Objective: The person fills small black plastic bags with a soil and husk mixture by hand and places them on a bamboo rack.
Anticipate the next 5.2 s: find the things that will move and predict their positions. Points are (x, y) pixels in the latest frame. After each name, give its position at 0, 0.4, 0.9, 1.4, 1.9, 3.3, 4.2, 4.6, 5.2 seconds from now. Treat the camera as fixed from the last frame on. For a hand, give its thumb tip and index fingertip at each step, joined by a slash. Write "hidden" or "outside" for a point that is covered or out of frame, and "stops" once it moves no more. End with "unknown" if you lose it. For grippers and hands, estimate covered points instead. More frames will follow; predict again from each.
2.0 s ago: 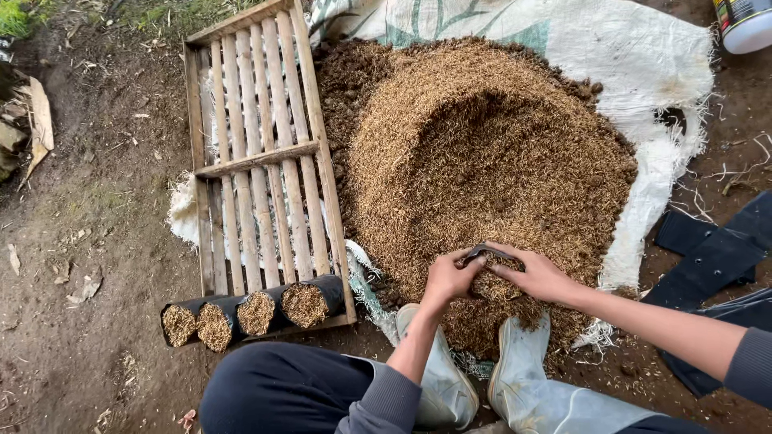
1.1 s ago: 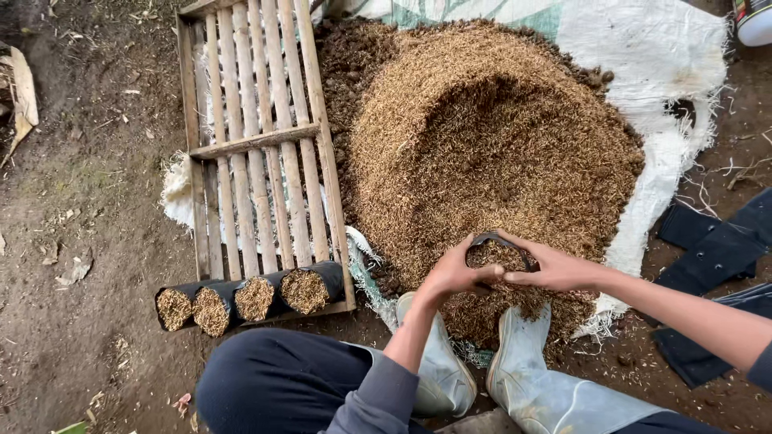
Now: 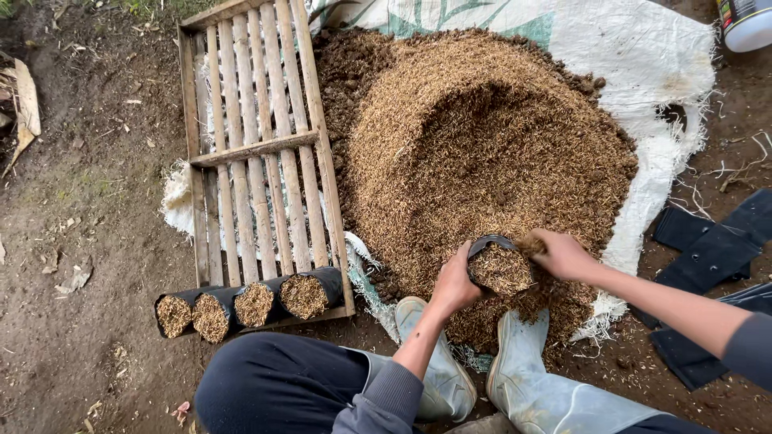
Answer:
black plastic planting bag: (499, 265) (496, 263) (500, 264) (502, 265) (499, 266) (514, 252) (316, 196) (313, 223) (323, 244)
left hand: (495, 298)/(469, 244) (504, 293)/(475, 242) (505, 293)/(476, 241) (518, 297)/(466, 231) (511, 292)/(474, 234) (510, 296)/(481, 250) (317, 232)/(283, 193) (315, 247)/(285, 215) (295, 270)/(298, 238)
right hand: (535, 262)/(528, 243) (526, 258)/(497, 237) (519, 245)/(518, 203) (548, 269)/(519, 236) (498, 256)/(496, 242) (519, 291)/(519, 237) (319, 241)/(311, 188) (307, 254)/(310, 215) (339, 265)/(324, 227)

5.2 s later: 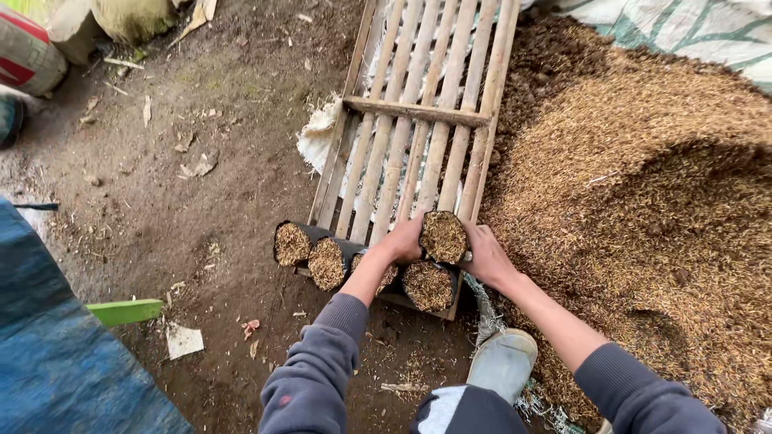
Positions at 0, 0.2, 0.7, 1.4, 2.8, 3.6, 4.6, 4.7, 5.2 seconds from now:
black plastic planting bag: hidden hidden hidden hidden outside (719, 361) (739, 313) (723, 320) (739, 313)
left hand: (416, 255)/(428, 223) (416, 254)/(433, 208) (439, 213)/(422, 214) (457, 215)/(439, 211) (659, 354)/(678, 342) (703, 350)/(715, 346) (736, 308)/(718, 295) (722, 316)/(718, 301) (759, 336)/(756, 334)
right hand: (458, 267)/(459, 223) (459, 267)/(459, 224) (461, 265)/(460, 229) (492, 265)/(478, 238) outside outside/(761, 359) (734, 322)/(765, 284) (732, 316)/(745, 301) (764, 341)/outside

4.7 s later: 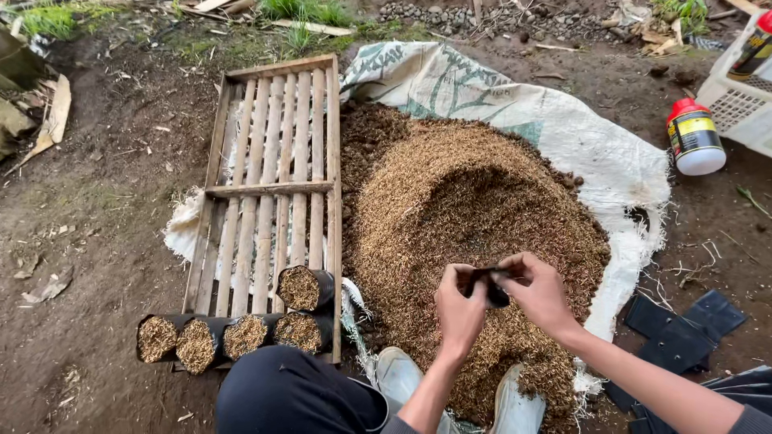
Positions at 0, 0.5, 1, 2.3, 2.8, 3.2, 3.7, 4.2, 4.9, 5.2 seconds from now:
black plastic planting bag: (489, 286) (490, 277) (495, 282) (510, 290) (517, 293) (495, 292) (498, 307) (495, 305) (462, 275) (479, 294)
left hand: (482, 282)/(477, 273) (499, 288)/(500, 288) (491, 292)/(498, 280) (504, 304)/(491, 279) (510, 311)/(502, 295) (478, 297)/(473, 280) (468, 314)/(470, 311) (455, 306)/(472, 284) (459, 273)/(436, 277) (464, 292)/(454, 297)
right hand: (497, 282)/(501, 269) (511, 292)/(514, 266) (510, 292)/(506, 277) (506, 298)/(506, 275) (541, 286)/(528, 266) (502, 296)/(515, 259) (506, 302)/(504, 284) (513, 308)/(504, 280) (527, 345)/(532, 306) (482, 338)/(494, 292)

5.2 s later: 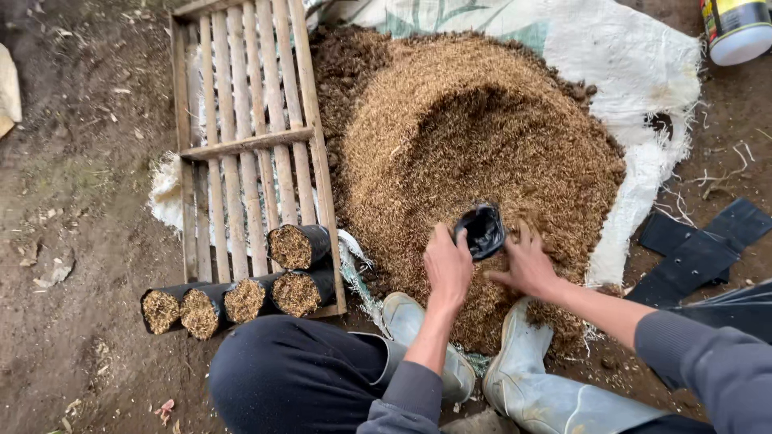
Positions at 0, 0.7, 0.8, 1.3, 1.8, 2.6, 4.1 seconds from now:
black plastic planting bag: (480, 231) (475, 241) (472, 242) (490, 241) (500, 251) (502, 259) (502, 252)
left hand: (463, 231)/(453, 237) (478, 253)/(467, 252) (473, 256)/(462, 246) (467, 260)/(466, 257) (478, 265)/(475, 268) (492, 272)/(483, 267) (497, 274)/(479, 273)
right hand: (486, 275)/(497, 227) (489, 222)/(483, 231) (488, 226)/(489, 233) (506, 243)/(512, 235) (522, 249)/(511, 225) (509, 264)/(514, 257) (513, 269)/(519, 270)

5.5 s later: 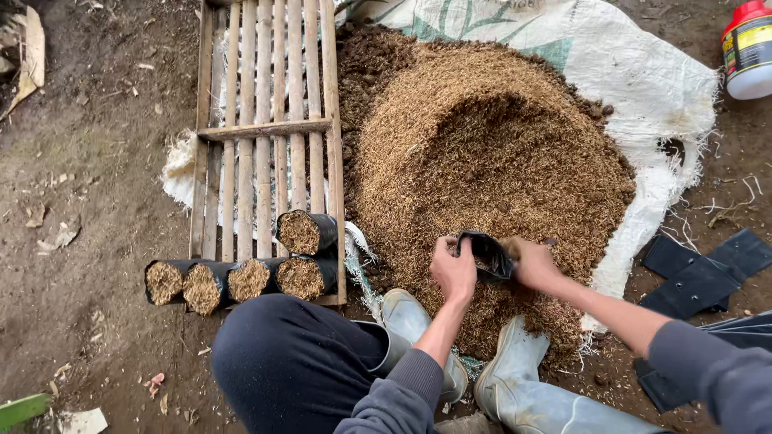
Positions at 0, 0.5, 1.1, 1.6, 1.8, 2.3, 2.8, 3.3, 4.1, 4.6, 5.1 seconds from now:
black plastic planting bag: (485, 254) (478, 249) (490, 255) (496, 255) (498, 255) (504, 254) (498, 251) (505, 245) (510, 244) (523, 247) (518, 246)
left hand: (467, 239)/(463, 246) (471, 239)/(468, 245) (466, 256)/(463, 253) (478, 269)/(477, 276) (486, 277)/(482, 281) (486, 274)/(480, 281) (493, 268)/(486, 268) (495, 278)/(492, 283) (496, 276)/(497, 279) (508, 277)/(510, 278) (507, 279)/(499, 283)
right hand: (507, 265)/(507, 255) (498, 237)/(484, 245) (514, 254)/(510, 244) (504, 282)/(496, 279) (507, 284)/(506, 280) (513, 286)/(503, 281) (495, 288)/(505, 292) (506, 274)/(507, 280) (518, 265)/(521, 271) (512, 270)/(512, 273) (497, 264)/(496, 263)

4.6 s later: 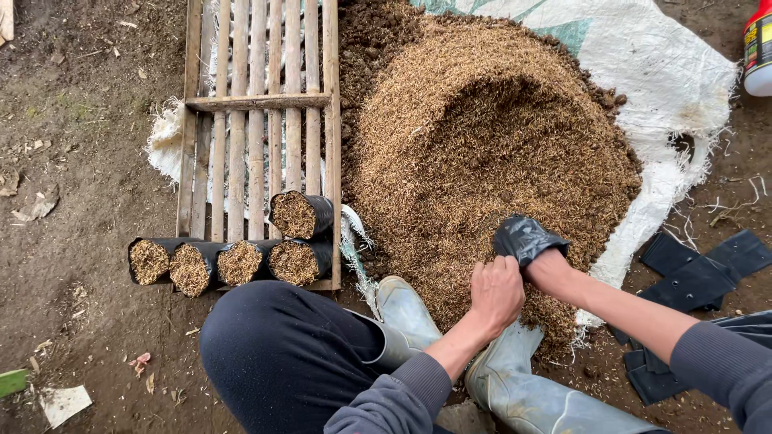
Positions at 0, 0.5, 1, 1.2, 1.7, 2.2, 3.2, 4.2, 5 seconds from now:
black plastic planting bag: (526, 241) (521, 240) (501, 233) (504, 240) (505, 240) (500, 238) (487, 241) (482, 254) (478, 248)
left hand: (510, 273)/(512, 273) (509, 273)/(500, 277) (487, 234)/(486, 246) (476, 232)/(474, 248) (477, 233)/(473, 250) (483, 236)/(473, 237) (453, 238)/(452, 237) (451, 244)/(440, 247) (456, 243)/(442, 247)
right hand: (513, 264)/(512, 267) (498, 257)/(497, 256) (496, 248)/(496, 243) (535, 204)/(530, 206) (491, 278)/(511, 242) (525, 245)/(522, 257) (519, 248)/(521, 258) (475, 227)/(479, 205) (487, 242)/(479, 237)

